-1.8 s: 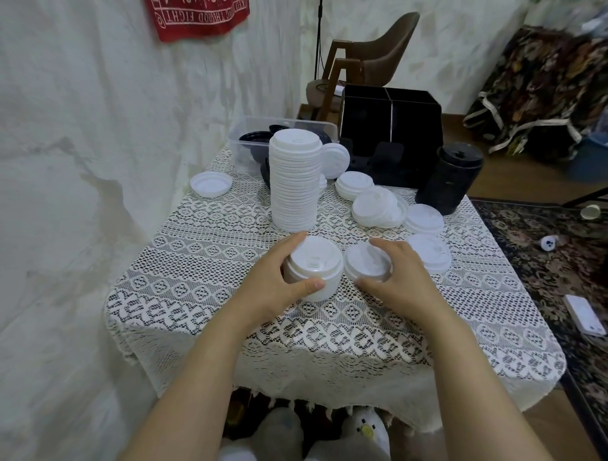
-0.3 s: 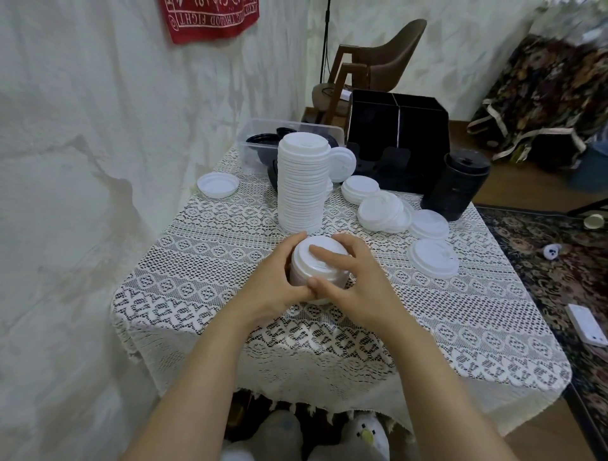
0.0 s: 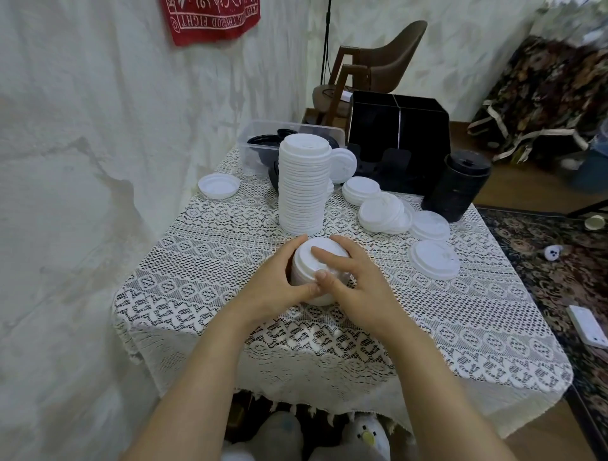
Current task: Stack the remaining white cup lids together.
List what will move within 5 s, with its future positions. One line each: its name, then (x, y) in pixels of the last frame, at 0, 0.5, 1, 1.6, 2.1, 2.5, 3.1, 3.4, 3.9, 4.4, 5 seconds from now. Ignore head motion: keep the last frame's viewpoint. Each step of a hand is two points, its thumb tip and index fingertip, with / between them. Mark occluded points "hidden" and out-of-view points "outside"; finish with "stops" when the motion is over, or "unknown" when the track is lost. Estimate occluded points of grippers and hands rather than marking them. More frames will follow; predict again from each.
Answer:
white cup lid: (219, 185) (219, 185) (219, 185) (235, 201) (257, 246) (251, 249) (253, 249) (294, 231) (321, 255) stops
left hand: (335, 286)/(311, 232) (327, 291)/(313, 236) (253, 219)/(246, 192) (240, 222)/(249, 226) (253, 266)/(273, 262) (233, 255)/(232, 234) (270, 265)/(243, 217) (309, 259)/(290, 206) (331, 284)/(324, 227) (329, 280)/(319, 228) (328, 280)/(321, 231)
right hand: (314, 269)/(307, 248) (308, 275)/(309, 250) (308, 275)/(307, 250) (309, 275)/(307, 250) (309, 275)/(306, 249) (309, 274)/(307, 249) (310, 279)/(309, 248) (309, 288)/(333, 224) (332, 270)/(327, 234) (332, 269)/(314, 237) (408, 258)/(426, 226)

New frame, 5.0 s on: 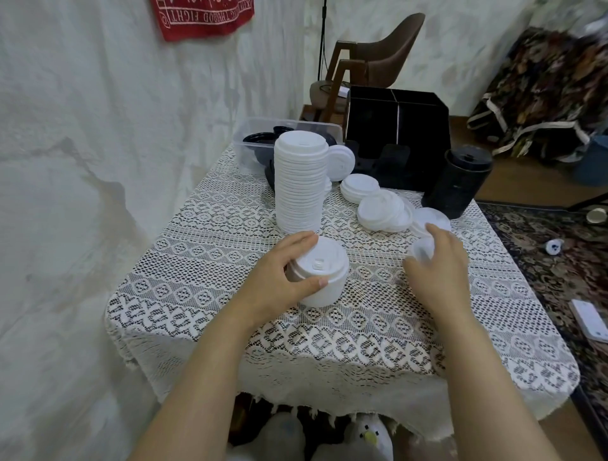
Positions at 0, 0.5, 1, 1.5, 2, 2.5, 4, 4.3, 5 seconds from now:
white cup lid: (429, 255) (419, 257) (401, 264) (395, 260) (320, 256) stops
white cup lid: (380, 209) (380, 209) (380, 209) (380, 209) hidden hidden (367, 222) (364, 240) (391, 245)
left hand: (326, 282)/(319, 231) (328, 281)/(319, 231) (328, 279)/(320, 231) (327, 282)/(319, 232) (324, 292)/(302, 220) (334, 281)/(309, 225) stops
right hand: (409, 257)/(426, 224) (405, 270)/(414, 233) (389, 282)/(403, 240) (378, 275)/(401, 233) (301, 272)/(315, 225) (313, 264)/(311, 234) (345, 235)/(364, 197) (347, 250)/(373, 211) (369, 249)/(400, 218)

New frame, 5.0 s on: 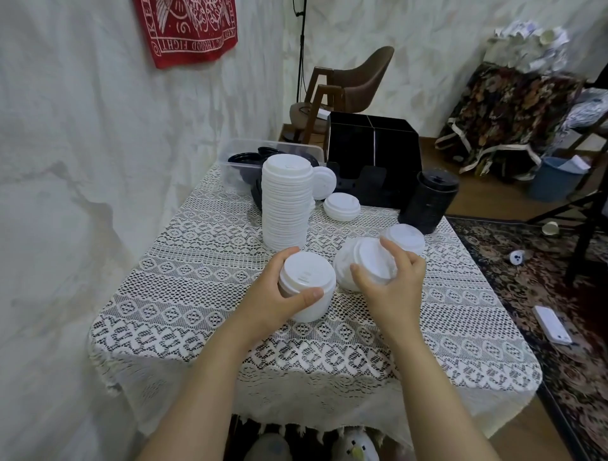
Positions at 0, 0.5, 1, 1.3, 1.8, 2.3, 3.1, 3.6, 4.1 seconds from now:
white cup lid: (373, 260) (363, 275) (358, 271) (358, 266) (319, 262) (307, 272) stops
white cup lid: hidden hidden hidden hidden hidden (363, 260) (357, 267) (358, 265) (331, 251)
left hand: (321, 289)/(300, 244) (322, 288)/(301, 243) (323, 288)/(302, 245) (323, 288)/(303, 245) (327, 300)/(306, 248) (321, 311)/(295, 242) (324, 289)/(299, 243) (327, 290)/(300, 243) (332, 290)/(305, 243)
right hand: (353, 265)/(380, 235) (344, 299)/(377, 251) (353, 292)/(360, 249) (350, 288)/(357, 244) (307, 278)/(314, 239) (297, 287)/(305, 250) (352, 286)/(356, 233) (335, 285)/(364, 237) (328, 274)/(326, 229)

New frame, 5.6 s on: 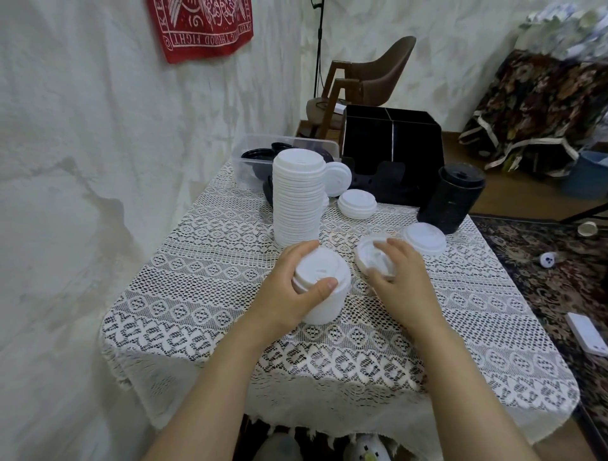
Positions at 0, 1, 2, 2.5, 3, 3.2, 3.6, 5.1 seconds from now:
white cup lid: (378, 256) (384, 278) (385, 264) (374, 245) (322, 264) stops
left hand: (334, 279)/(321, 239) (334, 278)/(322, 240) (333, 277)/(321, 241) (341, 292)/(322, 241) (332, 303)/(303, 233) (330, 305)/(303, 232) (346, 294)/(318, 232) (338, 289)/(327, 246)
right hand: (370, 269)/(372, 244) (376, 286)/(376, 240) (363, 278)/(388, 234) (352, 257)/(376, 218) (302, 278)/(318, 235) (301, 281)/(312, 241) (317, 263)/(307, 244) (358, 277)/(397, 236)

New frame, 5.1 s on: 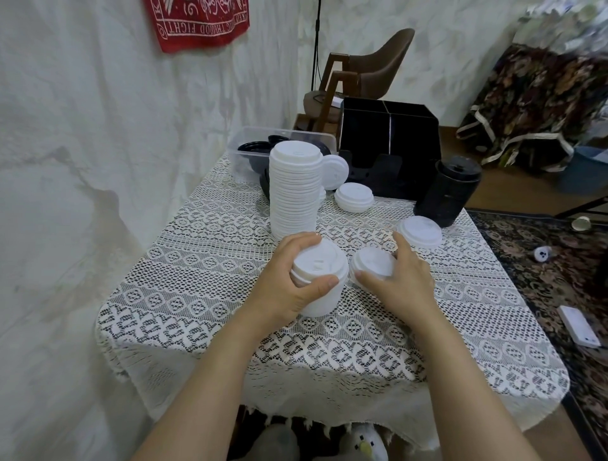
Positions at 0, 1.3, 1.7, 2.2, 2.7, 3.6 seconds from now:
white cup lid: (374, 265) (317, 258) (318, 258) (320, 258) (320, 258) hidden
white cup lid: hidden (374, 271) (374, 271) (374, 271) (371, 270) (322, 254)
left hand: (335, 281)/(324, 238) (338, 296)/(302, 224) (337, 283)/(316, 221) (339, 277)/(323, 228) (335, 279)/(321, 232) (337, 293)/(300, 217)
right hand: (355, 270)/(394, 229) (318, 286)/(303, 245) (317, 277)/(307, 240) (370, 257)/(364, 210) (354, 280)/(371, 233) (306, 277)/(313, 230)

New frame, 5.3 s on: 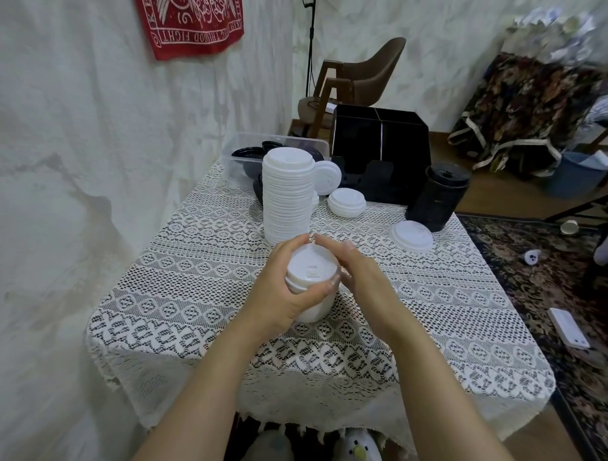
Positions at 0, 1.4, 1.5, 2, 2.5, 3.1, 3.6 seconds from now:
white cup lid: (412, 236) (361, 279) (360, 279) (361, 280) (367, 252) (310, 260) (310, 261)
left hand: (334, 287)/(312, 234) (331, 282)/(312, 233) (331, 282)/(312, 232) (334, 284)/(313, 233) (333, 291)/(305, 229) (327, 299)/(295, 224) (335, 291)/(304, 223)
right hand: (327, 244)/(311, 239) (348, 291)/(375, 256) (348, 292)/(373, 255) (347, 295)/(354, 263) (350, 270)/(367, 241) (296, 283)/(302, 244) (305, 274)/(296, 254)

